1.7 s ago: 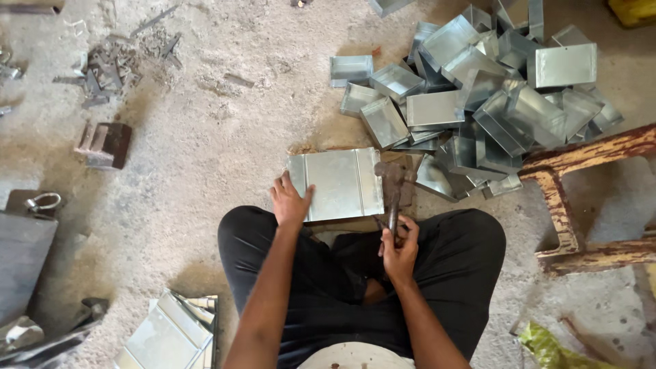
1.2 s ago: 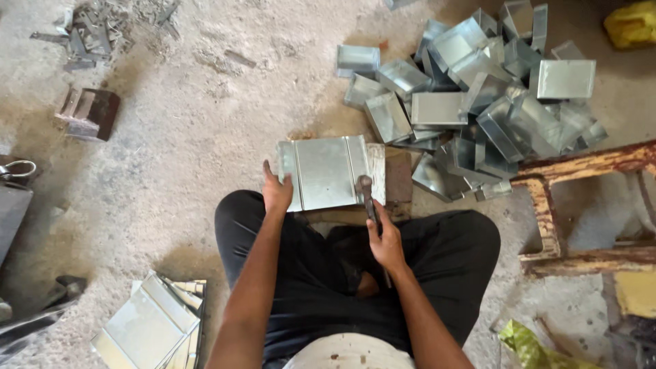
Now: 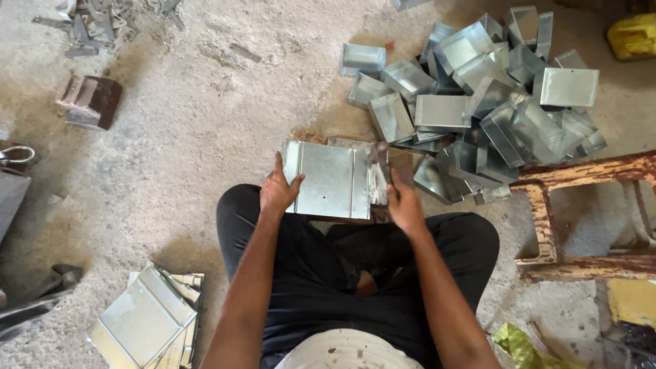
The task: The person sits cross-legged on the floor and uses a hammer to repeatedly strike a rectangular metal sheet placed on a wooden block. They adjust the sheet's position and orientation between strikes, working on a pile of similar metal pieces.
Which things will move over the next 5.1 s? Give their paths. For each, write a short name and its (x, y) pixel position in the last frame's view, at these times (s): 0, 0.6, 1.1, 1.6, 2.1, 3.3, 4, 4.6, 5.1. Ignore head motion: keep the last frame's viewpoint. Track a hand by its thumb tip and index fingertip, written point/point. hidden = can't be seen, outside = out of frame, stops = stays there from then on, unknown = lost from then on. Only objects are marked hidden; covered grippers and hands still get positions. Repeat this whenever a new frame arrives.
ribbed rectangular metal sheet: (327, 180) (329, 181) (327, 182) (326, 179) (323, 176) (320, 168) (322, 165) (325, 163) (327, 162)
claw hammer: (390, 179) (395, 187) (392, 189) (393, 192) (389, 188) (400, 198) (393, 214) (409, 215) (371, 221)
left hand: (304, 178)/(275, 151) (304, 177)/(276, 151) (302, 176)/(274, 151) (302, 176)/(272, 152) (298, 173)/(269, 153) (296, 169)/(266, 152) (288, 166)/(269, 151) (295, 173)/(274, 166) (307, 170)/(280, 157)
right hand: (387, 184)/(393, 166) (391, 198)/(399, 180) (392, 200)/(397, 182) (388, 207)/(395, 191) (388, 198)/(393, 183) (395, 213)/(402, 197) (396, 226)/(399, 215) (400, 224)/(405, 213) (376, 245)/(376, 256)

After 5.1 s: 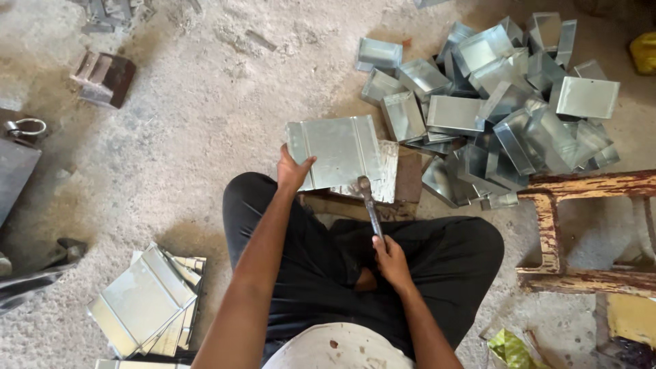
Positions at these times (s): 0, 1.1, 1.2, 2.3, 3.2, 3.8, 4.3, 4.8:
ribbed rectangular metal sheet: (334, 153) (339, 159) (340, 157) (337, 156) (339, 159) (336, 163) (340, 162) (341, 167)
claw hammer: (373, 215) (453, 201) (533, 213) (418, 211) (410, 193) (380, 199) (444, 228) (568, 278)
left hand: (314, 160)/(287, 144) (320, 167)/(290, 144) (317, 162)/(287, 139) (316, 165)/(286, 146) (314, 167)/(287, 146) (317, 167)/(289, 145) (323, 169)/(289, 146) (323, 173)/(290, 151)
right hand: (376, 240)/(376, 251) (452, 231)/(436, 244) (522, 251)/(478, 247) (407, 243)/(404, 244) (412, 230)/(404, 245) (387, 232)/(387, 241) (408, 242)/(405, 247) (503, 275)/(482, 247)

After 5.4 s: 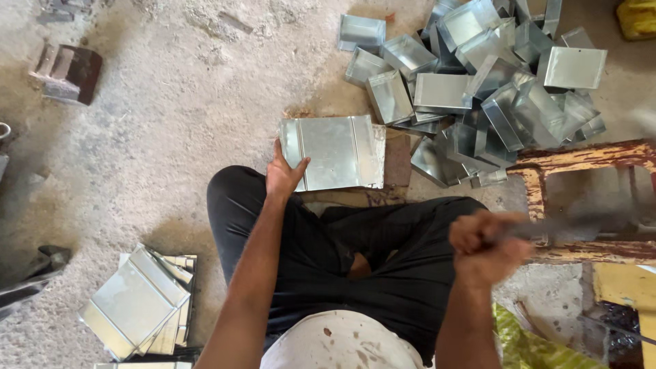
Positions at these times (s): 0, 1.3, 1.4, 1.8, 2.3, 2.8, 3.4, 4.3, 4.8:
ribbed rectangular metal sheet: (328, 153) (331, 156) (330, 157) (330, 161) (330, 158) (332, 163) (332, 159) (331, 166) (333, 165)
claw hammer: (569, 223) (494, 162) (566, 229) (387, 177) (445, 193) (574, 269) (561, 216) (461, 205) (577, 257)
right hand: (528, 240)/(489, 234) (473, 210)/(449, 210) (528, 252)/(492, 225) (391, 212)/(385, 222) (410, 224)/(407, 223) (529, 273)/(502, 239) (517, 243)/(482, 219) (421, 226)/(412, 217) (513, 248)/(491, 218)

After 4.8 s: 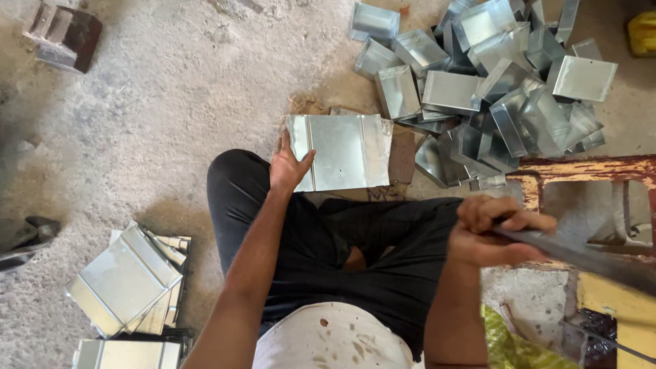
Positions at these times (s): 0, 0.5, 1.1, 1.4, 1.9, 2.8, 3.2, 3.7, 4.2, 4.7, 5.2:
ribbed rectangular metal sheet: (336, 153) (341, 157) (337, 154) (339, 158) (342, 159) (341, 160) (340, 163) (339, 162) (341, 165) (338, 158) (341, 128)
claw hammer: (579, 258) (448, 140) (405, 142) (577, 250) (493, 138) (556, 245) (433, 132) (378, 156) (496, 191) (441, 152) (399, 184)
left hand: (314, 153)/(283, 129) (318, 155)/(286, 129) (313, 158)/(282, 131) (315, 157)/(284, 132) (316, 159)/(287, 133) (317, 160)/(287, 136) (315, 161)/(286, 137) (316, 162)/(287, 137) (316, 166)/(288, 142) (304, 151)/(287, 139) (312, 180)/(303, 180)
right hand: (518, 246)/(496, 216) (443, 186)/(427, 199) (410, 185)/(401, 202) (514, 241)/(497, 211) (470, 189)/(447, 193) (478, 230)/(459, 208) (434, 182)/(417, 196) (382, 183)/(376, 195) (440, 200)/(429, 194) (435, 195)/(416, 204) (401, 214)/(387, 221)

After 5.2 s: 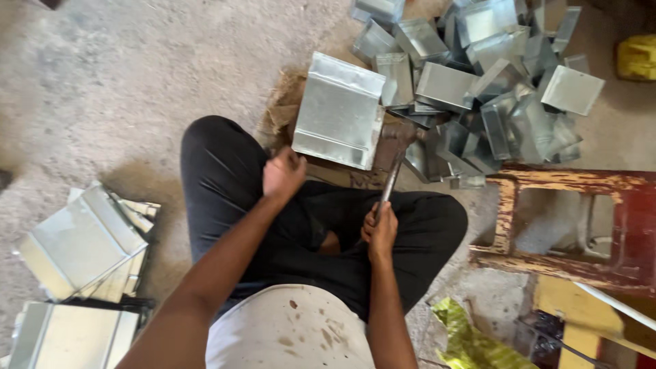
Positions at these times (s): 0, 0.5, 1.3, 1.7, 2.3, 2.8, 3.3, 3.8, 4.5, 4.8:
ribbed rectangular metal sheet: (339, 111) (345, 113) (344, 88) (344, 88) (339, 89) (342, 93) (336, 89) (338, 126) (336, 123) (328, 110)
claw hammer: (392, 174) (381, 177) (368, 157) (381, 160) (372, 163) (414, 162) (400, 186) (402, 192) (390, 176) (393, 190)
left hand: (305, 161)/(295, 160) (327, 112)/(305, 98) (322, 95)/(311, 95) (323, 96)/(311, 97) (319, 100)/(306, 98) (319, 103)/(305, 99) (316, 104)/(293, 97) (302, 136)/(271, 112) (307, 127)/(285, 105) (298, 115)/(282, 101)
right hand: (390, 204)/(375, 210) (374, 195)/(379, 189) (361, 182)/(373, 163) (371, 184)/(384, 165) (371, 178)/(380, 160) (401, 184)/(415, 172) (396, 195)/(398, 187) (400, 196)/(395, 190) (382, 192)/(393, 181) (381, 203)/(396, 187)

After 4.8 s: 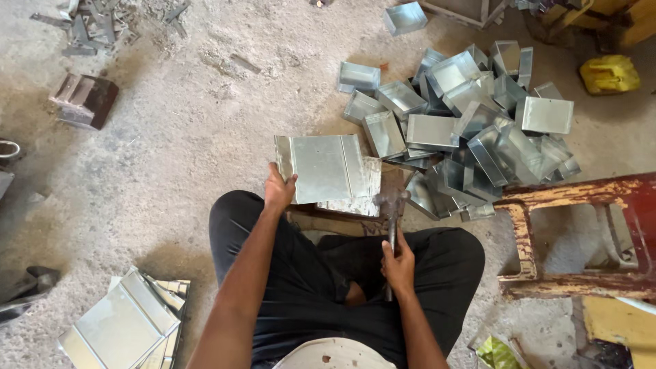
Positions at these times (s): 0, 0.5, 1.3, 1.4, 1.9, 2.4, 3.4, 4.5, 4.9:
ribbed rectangular metal sheet: (321, 168) (322, 170) (322, 172) (323, 175) (320, 170) (322, 175) (320, 176) (322, 181) (325, 180)
claw hammer: (393, 230) (364, 225) (364, 221) (384, 210) (403, 222) (571, 313) (363, 222) (565, 306) (386, 190)
left hand: (295, 177)/(279, 167) (297, 178)/(278, 159) (295, 182)/(275, 164) (294, 182)/(276, 163) (293, 179)/(275, 161) (295, 183)/(278, 166) (293, 187)/(276, 168) stops
right hand: (384, 243)/(395, 226) (362, 242)/(366, 229) (372, 240)/(368, 242) (387, 236)/(379, 241) (377, 243)/(382, 249) (554, 322)/(525, 274) (370, 242)/(369, 249) (540, 311)/(503, 269) (399, 225)/(386, 232)

